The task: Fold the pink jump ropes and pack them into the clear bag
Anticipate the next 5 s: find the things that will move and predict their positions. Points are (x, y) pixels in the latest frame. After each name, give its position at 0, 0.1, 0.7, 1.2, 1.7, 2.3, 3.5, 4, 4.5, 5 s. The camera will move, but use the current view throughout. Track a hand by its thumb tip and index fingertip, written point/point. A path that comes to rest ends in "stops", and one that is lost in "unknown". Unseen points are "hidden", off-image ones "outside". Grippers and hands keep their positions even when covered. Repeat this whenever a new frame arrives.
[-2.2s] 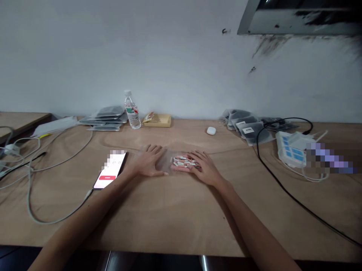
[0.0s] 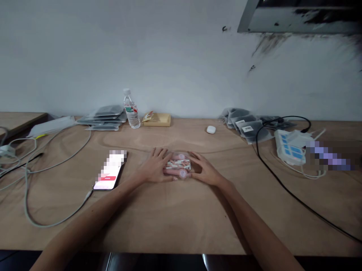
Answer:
clear plastic bag: (169, 165) (168, 165) (171, 166) (170, 165) (170, 164) (170, 163) (167, 164) (168, 164) (169, 166) (180, 170)
left hand: (176, 180)/(176, 156) (178, 180)/(177, 156) (181, 181)/(176, 156) (179, 180)/(175, 156) (178, 179)/(175, 155) (177, 176)/(175, 155) (177, 176)/(173, 154) (176, 175)/(173, 155) (175, 170)/(170, 155) (164, 159)/(168, 154)
right hand: (186, 175)/(184, 156) (184, 175)/(183, 156) (182, 175)/(181, 158) (185, 174)/(188, 152) (189, 166)/(185, 159) (186, 169)/(187, 154) (182, 177)/(181, 156) (180, 178)/(181, 155) (185, 167)/(183, 155) (193, 163)/(187, 154)

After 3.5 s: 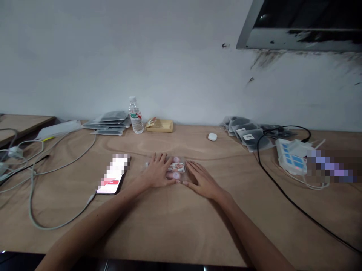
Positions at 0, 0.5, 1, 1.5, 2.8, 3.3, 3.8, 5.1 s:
pink beaded jump rope: (173, 169) (173, 168) (174, 169) (180, 174) (179, 173) (179, 173) (179, 173) (176, 169)
clear plastic bag: (169, 169) (170, 169) (171, 171) (181, 176) (180, 175) (180, 175) (179, 174) (172, 169)
left hand: (179, 182)/(175, 159) (178, 181)/(175, 160) (177, 176)/(172, 160) (166, 164)/(170, 160) (171, 170)/(169, 158) (171, 170)/(168, 159) (171, 168)/(171, 161) (179, 175)/(179, 160)
right hand: (183, 183)/(183, 162) (182, 184)/(183, 161) (187, 173)/(185, 161) (195, 170)/(189, 161) (193, 171)/(191, 160) (193, 171)/(189, 160) (194, 169)/(194, 157) (190, 177)/(186, 165)

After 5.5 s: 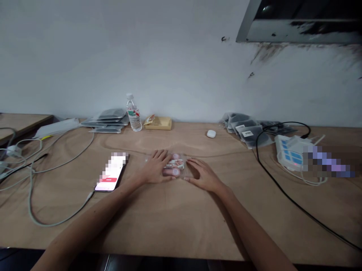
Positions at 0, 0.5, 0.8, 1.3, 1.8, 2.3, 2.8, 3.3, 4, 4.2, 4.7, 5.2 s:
pink beaded jump rope: (173, 166) (173, 165) (173, 165) (175, 168) (178, 169) (180, 167) (184, 165) (182, 166) (191, 164) (194, 160) (192, 164) (170, 168)
clear plastic bag: (169, 166) (170, 165) (170, 165) (172, 168) (173, 168) (171, 166) (169, 162) (167, 165) (164, 163) (163, 155) (158, 147) (163, 147)
left hand: (174, 178)/(176, 157) (174, 177)/(176, 157) (175, 178)/(176, 157) (177, 183)/(180, 160) (176, 183)/(179, 159) (172, 181)/(175, 157) (166, 176)/(168, 155) (174, 180)/(174, 158) (162, 171)/(164, 162) (161, 163)/(162, 153) (160, 154)/(156, 145) (165, 152)/(160, 144)
right hand: (185, 179)/(185, 161) (188, 178)/(184, 162) (190, 172)/(185, 160) (185, 172)/(184, 165) (189, 168)/(187, 167) (195, 166)/(196, 167) (191, 173)/(192, 152) (187, 175)/(185, 159) (193, 171)/(189, 157) (195, 167)/(194, 155) (194, 171)/(191, 159) (171, 177)/(169, 161)

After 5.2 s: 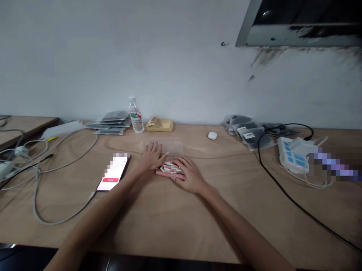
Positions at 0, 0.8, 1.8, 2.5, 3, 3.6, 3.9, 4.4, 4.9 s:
pink beaded jump rope: (171, 169) (179, 168) (178, 164) (171, 165) (173, 169) (173, 166) (173, 167) stops
clear plastic bag: (164, 148) (169, 142) stops
left hand: (166, 154)/(161, 145) (175, 175)/(176, 162) (174, 170)/(173, 158) (174, 171)/(183, 171) (178, 173)/(183, 174) (176, 170)/(182, 172) unknown
right hand: (171, 178)/(169, 162) (184, 173)/(182, 158) (196, 159)/(188, 153) (178, 143)/(160, 149) (177, 150)/(162, 149) (184, 142)/(163, 144) (179, 147)/(164, 149) (177, 150)/(165, 151) (183, 152)/(166, 148)

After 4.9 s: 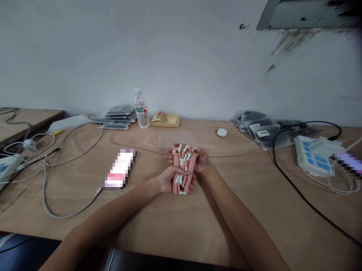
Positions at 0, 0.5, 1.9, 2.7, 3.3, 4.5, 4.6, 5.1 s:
left hand: (188, 174)/(194, 175) (191, 175)/(196, 177) (189, 175)/(192, 174) (180, 169)/(177, 160) (181, 177)/(181, 159) (182, 173)/(181, 158) stops
right hand: (193, 150)/(174, 146) (192, 149)/(176, 147) (192, 139)/(171, 144) (199, 164)/(197, 154) (191, 175)/(191, 155) (195, 173)/(192, 157) stops

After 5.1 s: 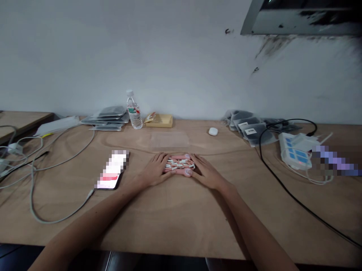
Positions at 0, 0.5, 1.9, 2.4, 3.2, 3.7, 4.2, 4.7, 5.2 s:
pink beaded jump rope: (180, 164) (180, 164) (188, 163) (190, 165) (192, 163) (187, 172) stops
clear plastic bag: (170, 139) (170, 139) (162, 145) (161, 151) (159, 155) (161, 154) (161, 155) (165, 156) (168, 160)
left hand: (175, 172)/(174, 157) (175, 171)/(174, 156) (168, 150)/(161, 139) (167, 155)/(162, 143) (168, 167)/(164, 144) (168, 164)/(163, 144) (165, 167)/(164, 145) (168, 167)/(165, 145) (169, 174)/(170, 150)
right hand: (188, 171)/(186, 154) (188, 171)/(187, 154) (187, 168)/(187, 155) (190, 171)/(190, 158) (192, 171)/(190, 157) (189, 179)/(185, 164) (190, 180)/(187, 165) stops

